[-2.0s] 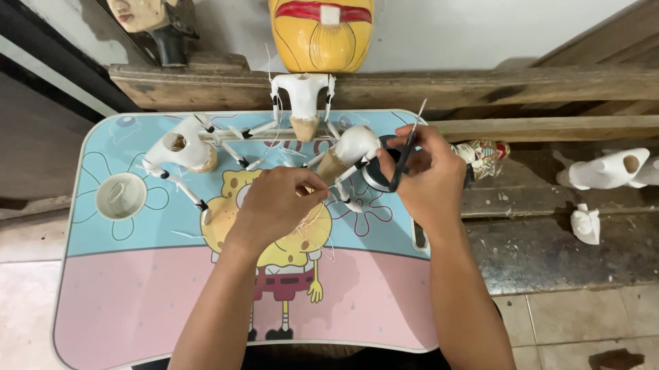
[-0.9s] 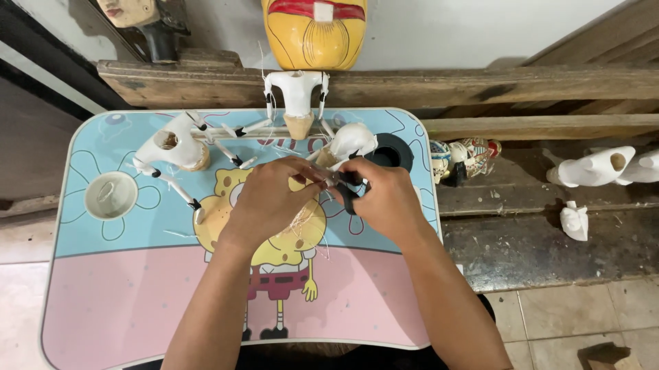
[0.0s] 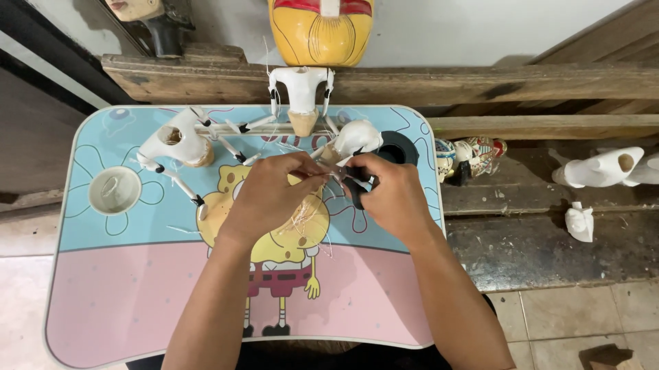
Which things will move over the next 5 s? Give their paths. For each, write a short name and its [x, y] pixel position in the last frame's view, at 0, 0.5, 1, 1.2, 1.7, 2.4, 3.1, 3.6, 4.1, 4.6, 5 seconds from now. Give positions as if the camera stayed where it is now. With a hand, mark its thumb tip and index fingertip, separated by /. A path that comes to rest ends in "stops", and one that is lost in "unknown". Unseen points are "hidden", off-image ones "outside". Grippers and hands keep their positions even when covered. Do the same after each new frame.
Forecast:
black-handled scissors: [345, 177] [363, 172] [356, 173] [365, 172] [355, 210] [345, 200] [351, 206] [370, 194] [366, 200] [363, 207] [358, 208]
left hand: [320, 182]/[321, 178] [319, 176]/[317, 170] [312, 177]/[312, 172] [316, 177]/[316, 173] [316, 178]/[315, 175] [318, 182]/[320, 176] [311, 184]/[313, 180] [342, 185]/[314, 195] [331, 186]/[321, 188] [322, 191]/[327, 186] [324, 192]/[329, 186]
right hand: [346, 186]/[350, 167] [351, 174]/[356, 166] [352, 179]/[359, 166] [349, 174]/[361, 168] [350, 235]/[362, 242] [333, 224]/[350, 231] [344, 234]/[358, 234] [357, 221]/[367, 224] [355, 226]/[365, 226] [355, 238]/[370, 235] [347, 236]/[365, 233]

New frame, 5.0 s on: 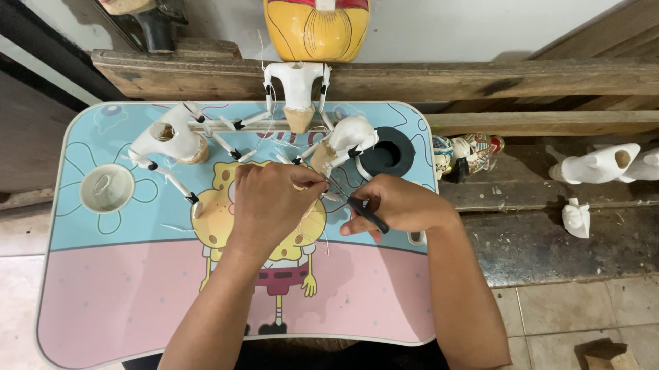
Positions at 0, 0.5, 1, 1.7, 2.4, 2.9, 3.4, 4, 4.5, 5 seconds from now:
black-handled scissors: [355, 205] [352, 204] [364, 197] [418, 129] [396, 142] [424, 158] [448, 158] [412, 160] [382, 149] [382, 146]
white puppet torso with jointed arms: [346, 136] [346, 136] [346, 136] [347, 138] [348, 153] [343, 151] [357, 159] [341, 147] [336, 140] [334, 141]
left hand: [321, 189]/[326, 183] [322, 189]/[327, 183] [311, 210]/[310, 192] [299, 162]/[308, 156] [300, 158]/[298, 126] [331, 168]/[291, 99] [332, 177]/[327, 113] [334, 168]/[319, 124] [328, 159]/[313, 119] [281, 177]/[299, 144]
right hand: [344, 233]/[362, 230] [344, 231]/[365, 231] [354, 227]/[365, 221] [381, 134]/[403, 122] [365, 144]/[389, 128] [367, 153]/[407, 132] [390, 153]/[429, 130] [366, 149]/[402, 129] [357, 142]/[376, 121] [360, 141]/[376, 121]

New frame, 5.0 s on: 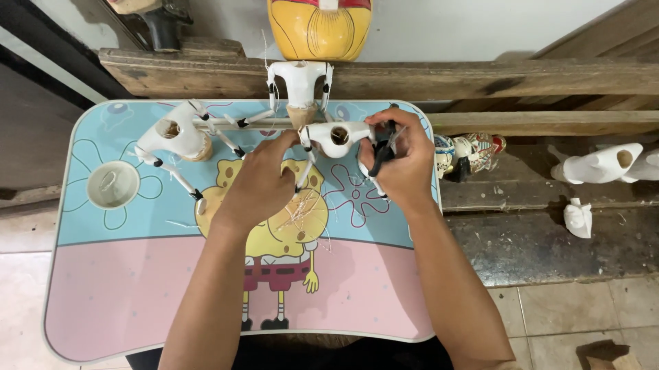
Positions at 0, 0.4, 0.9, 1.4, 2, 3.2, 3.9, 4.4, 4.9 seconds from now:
black-handled scissors: [384, 144] [383, 145] [385, 142] [382, 141] [382, 140] [379, 140] [382, 145] [400, 150] [340, 190]
white puppet torso with jointed arms: [337, 139] [335, 152] [339, 136] [334, 130] stops
left hand: [285, 174]/[302, 142] [308, 183]/[304, 153] [326, 149]/[307, 129] [287, 165]/[302, 124] [303, 169]/[307, 149] [303, 179]/[302, 161] [300, 177]/[306, 163] [299, 167]/[302, 158] [294, 166]/[294, 162]
right hand: [362, 139]/[378, 119] [360, 144]/[374, 121] [360, 143]/[376, 118] [355, 141]/[374, 114] [357, 143]/[376, 115] [353, 145]/[371, 116] [353, 146]/[373, 118] [362, 140]/[387, 124] [318, 206]/[336, 198]

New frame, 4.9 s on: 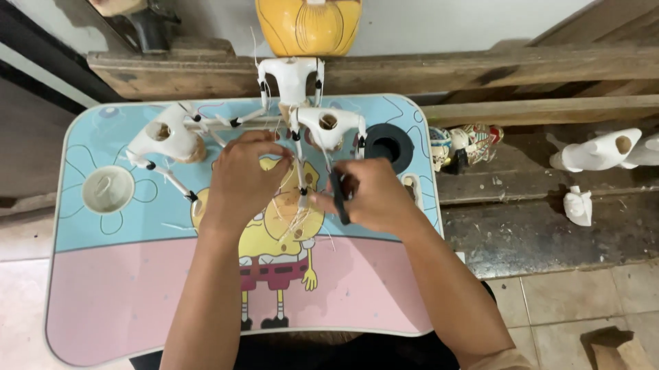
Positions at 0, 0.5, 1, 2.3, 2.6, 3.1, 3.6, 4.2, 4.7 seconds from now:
black-handled scissors: [336, 185] [327, 191] [320, 189] [315, 184] [319, 188] [324, 191] [323, 188] stops
left hand: [289, 161]/[289, 157] [292, 162]/[297, 158] [285, 160]/[288, 156] [285, 160]/[287, 158] [280, 159]/[278, 159] [298, 155]/[293, 146] [297, 150]/[296, 151] [288, 155]/[284, 156] [288, 156]/[285, 151]
right hand: [314, 202]/[332, 193] [315, 211]/[329, 218] [305, 207]/[318, 220] [299, 196]/[317, 210] [299, 194]/[316, 214] [306, 208]/[325, 217] [303, 206]/[324, 215] [306, 191]/[316, 206] [308, 189]/[318, 194]

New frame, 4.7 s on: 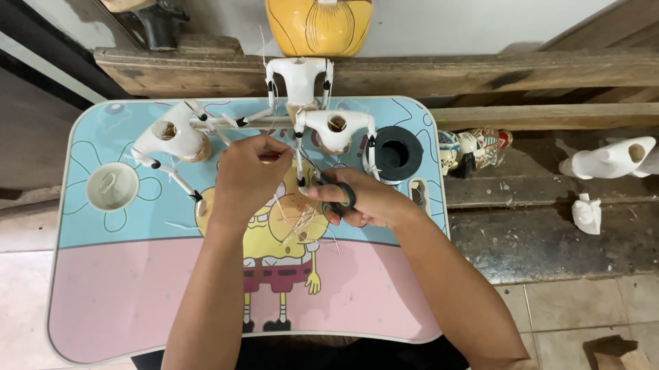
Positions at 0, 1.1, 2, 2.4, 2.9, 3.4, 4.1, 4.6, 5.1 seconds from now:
black-handled scissors: [325, 185] [312, 182] [312, 194] [321, 185] [324, 183] [311, 183] [308, 204] stops
left hand: [291, 157]/[288, 152] [286, 159]/[288, 156] [278, 146]/[278, 158] [279, 151]/[281, 146] [335, 226]/[320, 179] [316, 227]/[317, 196] [278, 140]/[280, 137] [289, 143]/[294, 146] [280, 144]/[284, 157]
right hand: [311, 190]/[321, 196] [301, 180]/[307, 192] [296, 216]/[305, 212] [304, 214]/[313, 191] [307, 193]/[320, 183] [326, 214]/[317, 184] [323, 221]/[319, 200] [327, 196]/[329, 205] [339, 143]/[356, 98]

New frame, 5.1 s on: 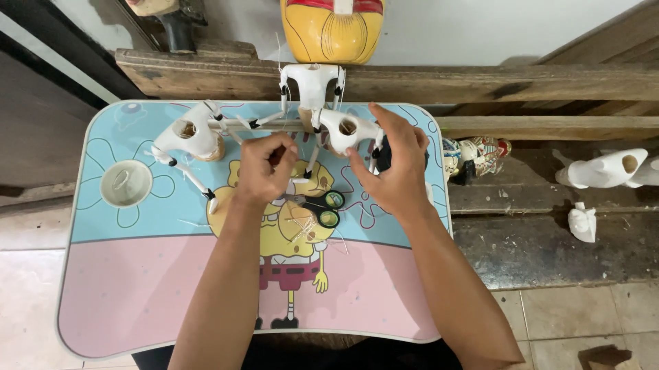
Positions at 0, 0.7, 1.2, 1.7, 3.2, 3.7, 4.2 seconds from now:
white puppet torso with jointed arms: [346, 132] [401, 136] [419, 134] [414, 138] [421, 116] [423, 108] [429, 100]
round black stand: [386, 156] [386, 156] [386, 156] [402, 164] [400, 145] [401, 134] [407, 130]
right hand: [351, 147]/[370, 106] [391, 151]/[426, 121] [414, 151]/[438, 119] [419, 156]/[430, 124] [415, 144]/[430, 117] [395, 142]/[421, 115] [399, 140]/[446, 94]

